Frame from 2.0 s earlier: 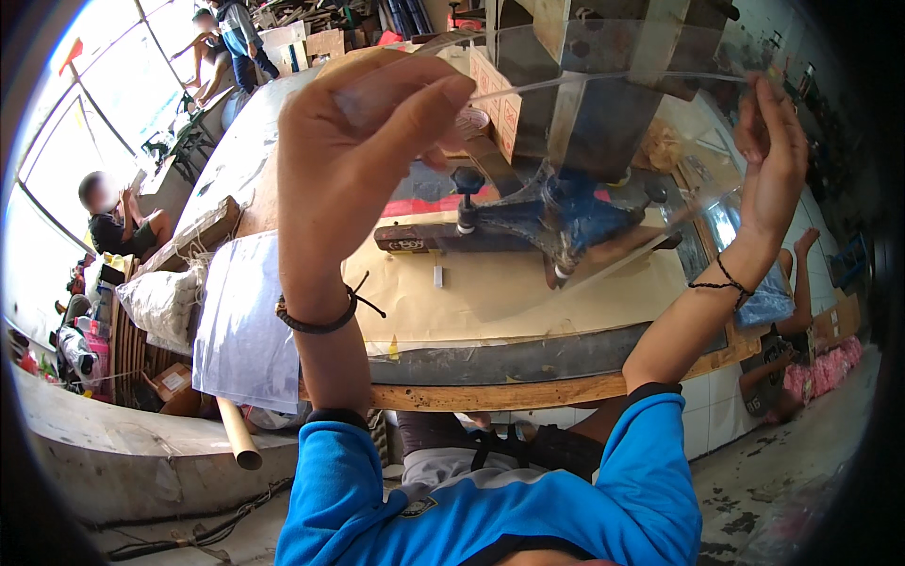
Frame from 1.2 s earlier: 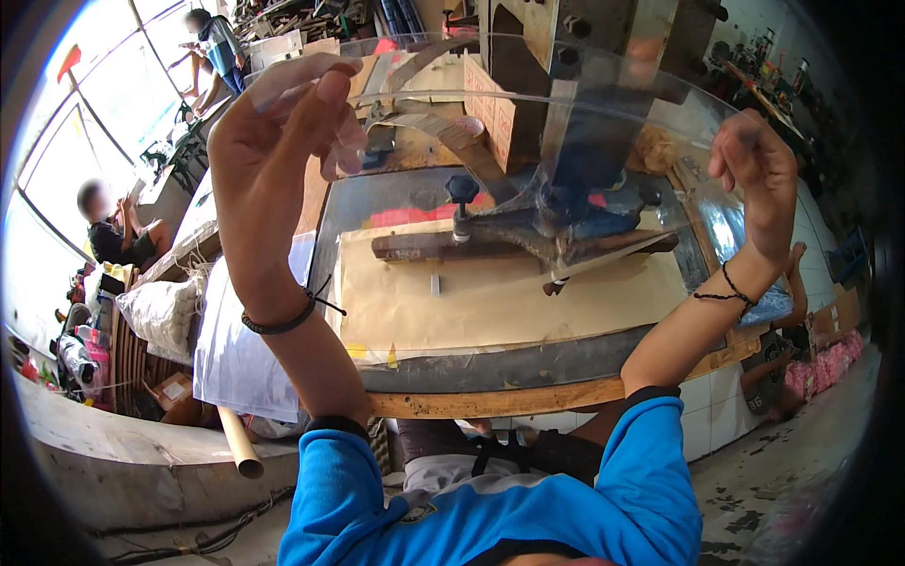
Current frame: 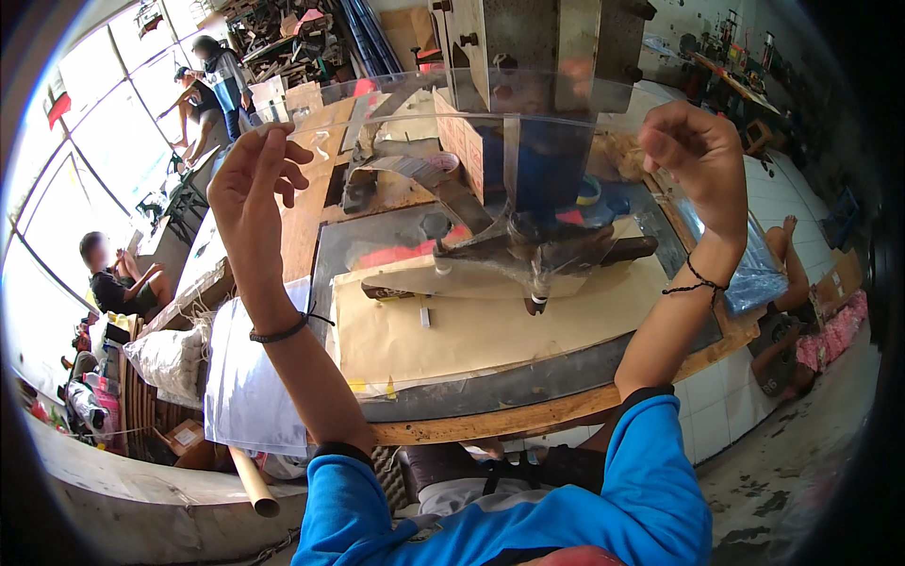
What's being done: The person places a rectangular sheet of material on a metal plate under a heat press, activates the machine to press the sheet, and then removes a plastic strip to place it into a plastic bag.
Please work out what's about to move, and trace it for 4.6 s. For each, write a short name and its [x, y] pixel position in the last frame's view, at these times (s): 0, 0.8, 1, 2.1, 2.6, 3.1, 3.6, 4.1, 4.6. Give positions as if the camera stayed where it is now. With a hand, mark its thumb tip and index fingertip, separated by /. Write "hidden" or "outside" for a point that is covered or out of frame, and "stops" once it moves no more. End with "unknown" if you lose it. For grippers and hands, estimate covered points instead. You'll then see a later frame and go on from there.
clear plastic zip bag: [481, 184] [504, 181] [484, 191] [480, 194] [517, 187] [567, 224] [566, 207] [534, 168] [536, 167]
left hand: [274, 131]/[289, 126] [324, 133]/[338, 141] [277, 136]/[295, 144] [279, 149]/[291, 154] [338, 152]/[342, 157] [322, 176]/[331, 212] [372, 171]/[379, 158] [351, 126]/[371, 109] [410, 132]/[378, 72]
right hand: [639, 139]/[636, 137] [691, 109]/[681, 110] [676, 126]/[669, 131] [666, 120]/[660, 122] [693, 122]/[686, 126] [760, 165]/[744, 166] [734, 141]/[721, 145] [685, 96]/[673, 96] [670, 76]/[665, 69]

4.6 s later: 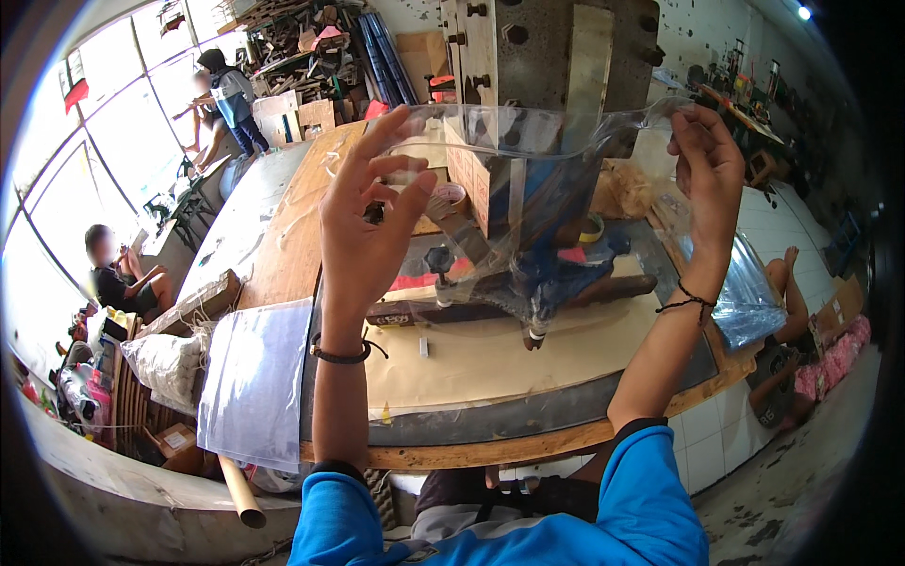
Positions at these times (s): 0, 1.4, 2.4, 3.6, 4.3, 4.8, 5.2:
clear plastic zip bag: [540, 209] [532, 181] [523, 200] [519, 208] [505, 227] [499, 244] [502, 262]
left hand: [420, 169]/[393, 106] [399, 108]/[365, 65] [375, 137]/[369, 114] [379, 118]/[378, 109] [398, 150]/[381, 115] [441, 196]/[424, 162] [495, 220]/[476, 199]
right hand: [675, 118]/[671, 110] [700, 106]/[689, 96] [722, 114]/[698, 100] [724, 119]/[699, 111] [652, 179]/[657, 177] [636, 185]/[646, 182] [635, 199]/[643, 187]

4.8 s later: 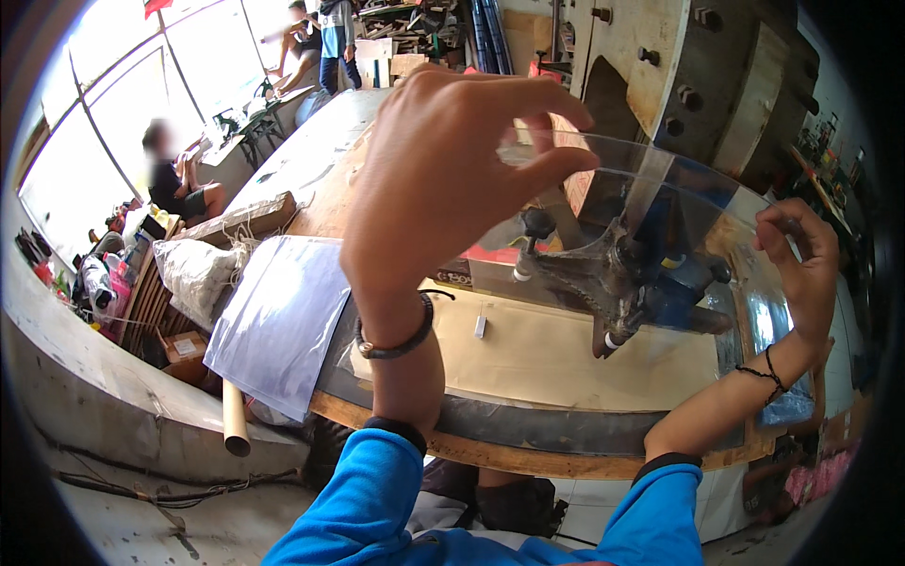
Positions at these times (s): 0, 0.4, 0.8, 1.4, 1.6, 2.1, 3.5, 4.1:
clear plastic zip bag: [615, 241] [611, 261] [616, 259] [616, 265] [615, 268] [629, 274] [602, 317] [616, 343]
left hand: [577, 165]/[566, 121] [629, 211]/[612, 181] [627, 199]/[623, 177] [611, 216]/[607, 203] [602, 214]/[599, 212] [622, 224]/[623, 210] [643, 264]/[636, 249] [660, 269]/[655, 260]
right hand: [756, 225]/[762, 226] [753, 240]/[760, 231] [752, 245]/[759, 237] [751, 246]/[755, 236] [747, 245]/[751, 235] [757, 240]/[780, 164] [701, 277]/[708, 258] [654, 314]/[659, 290]

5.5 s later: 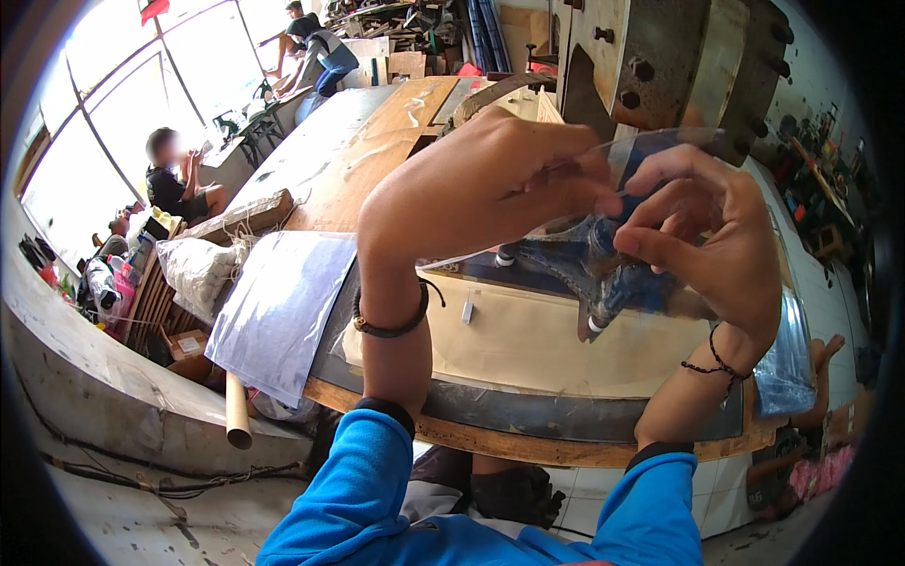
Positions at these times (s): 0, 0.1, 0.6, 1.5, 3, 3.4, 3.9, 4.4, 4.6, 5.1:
clear plastic zip bag: [580, 255] [571, 251] [563, 249] [572, 268] [574, 291] [570, 294] [574, 278] [566, 265] [557, 264] [562, 270]
left hand: [597, 203]/[588, 187] [589, 209]/[567, 193] [541, 177]/[509, 182] [520, 234]/[513, 215] [599, 236]/[601, 222] [598, 238]/[597, 223] [595, 220]/[584, 206] [610, 201]/[607, 188] [610, 204]/[606, 182] [593, 218]/[597, 195]
right hand: [617, 245]/[634, 185] [615, 241]/[630, 176] [604, 224]/[610, 166] [607, 194]/[602, 187] [626, 238]/[636, 234] [621, 244]/[629, 237] [613, 230]/[617, 231] [605, 222]/[606, 223] [605, 222]/[603, 220] [618, 204]/[611, 210]

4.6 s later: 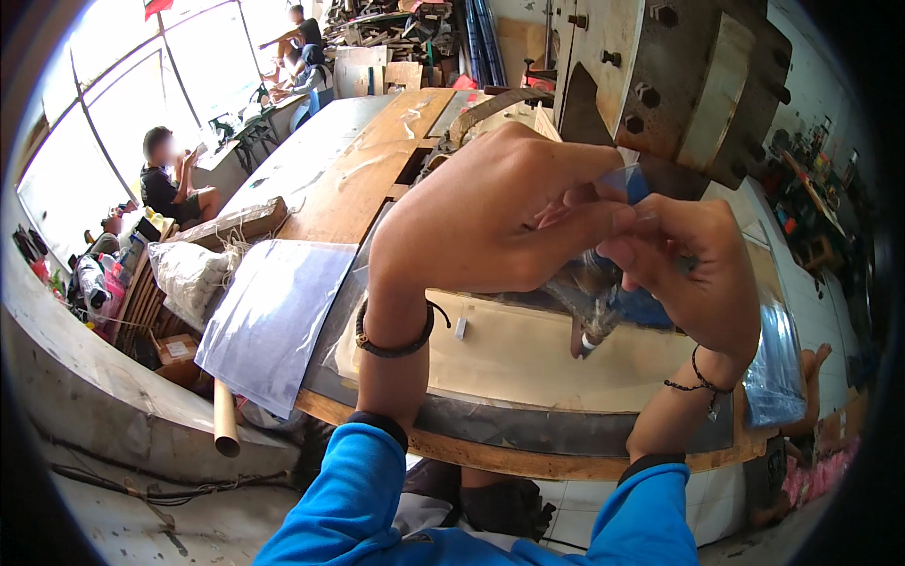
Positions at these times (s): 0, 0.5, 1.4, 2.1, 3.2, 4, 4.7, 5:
clear plastic zip bag: [559, 283] [563, 288] [570, 295] [557, 312] [565, 325] [565, 330] [559, 332] [556, 330]
left hand: [612, 227]/[608, 204] [594, 239]/[599, 217] [621, 219]/[606, 217] [622, 245]/[602, 242] [645, 250]/[600, 256] [635, 253]/[581, 264] [645, 249]/[592, 264] [638, 244]/[611, 246]
right hand: [606, 244]/[603, 241] [620, 226]/[612, 231] [613, 249]/[617, 244] [599, 266]/[610, 251] [614, 286]/[635, 275] [606, 291]/[630, 286] [622, 291]/[626, 273] [628, 269]/[631, 265]

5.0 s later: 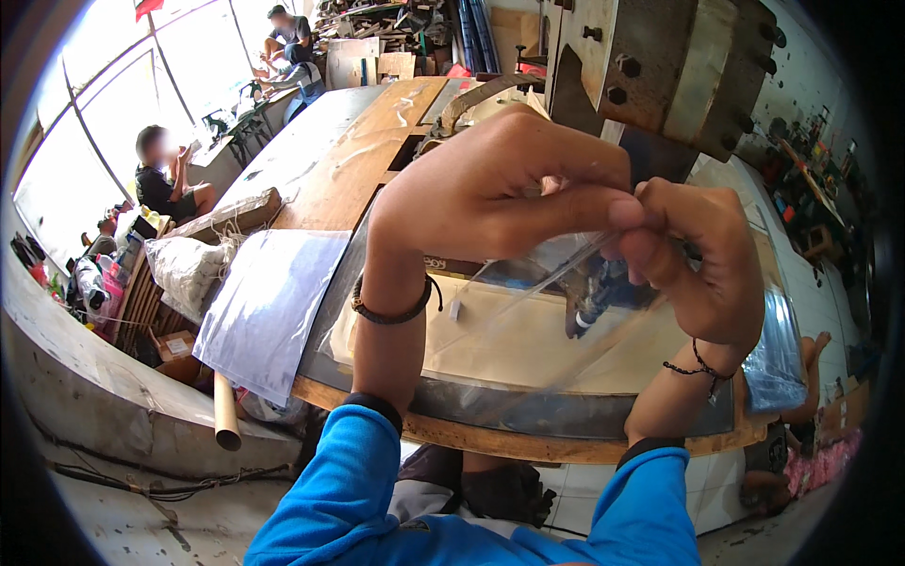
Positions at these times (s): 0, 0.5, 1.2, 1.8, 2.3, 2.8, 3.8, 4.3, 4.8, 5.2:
clear plastic zip bag: [544, 304] [571, 272] [621, 260] [617, 251] [625, 251] [804, 282] [774, 345] [768, 343] [769, 344] [779, 352]
left hand: [625, 214]/[599, 218] [578, 202]/[570, 189] [539, 207]/[535, 188] [530, 163]/[549, 152] [509, 148]/[534, 138] [459, 124]/[481, 108] [493, 155]/[517, 144] [459, 152]/[480, 144] [453, 151]/[476, 142] [454, 176]/[469, 170]
right hand: [616, 240]/[621, 238] [633, 174]/[630, 189] [786, 150]/[763, 133] [722, 197]/[741, 144] [713, 239]/[725, 230] [852, 321]/[852, 323] [770, 351]/[781, 351] [726, 340]/[744, 334] [732, 329]/[752, 322] [746, 340]/[740, 355]

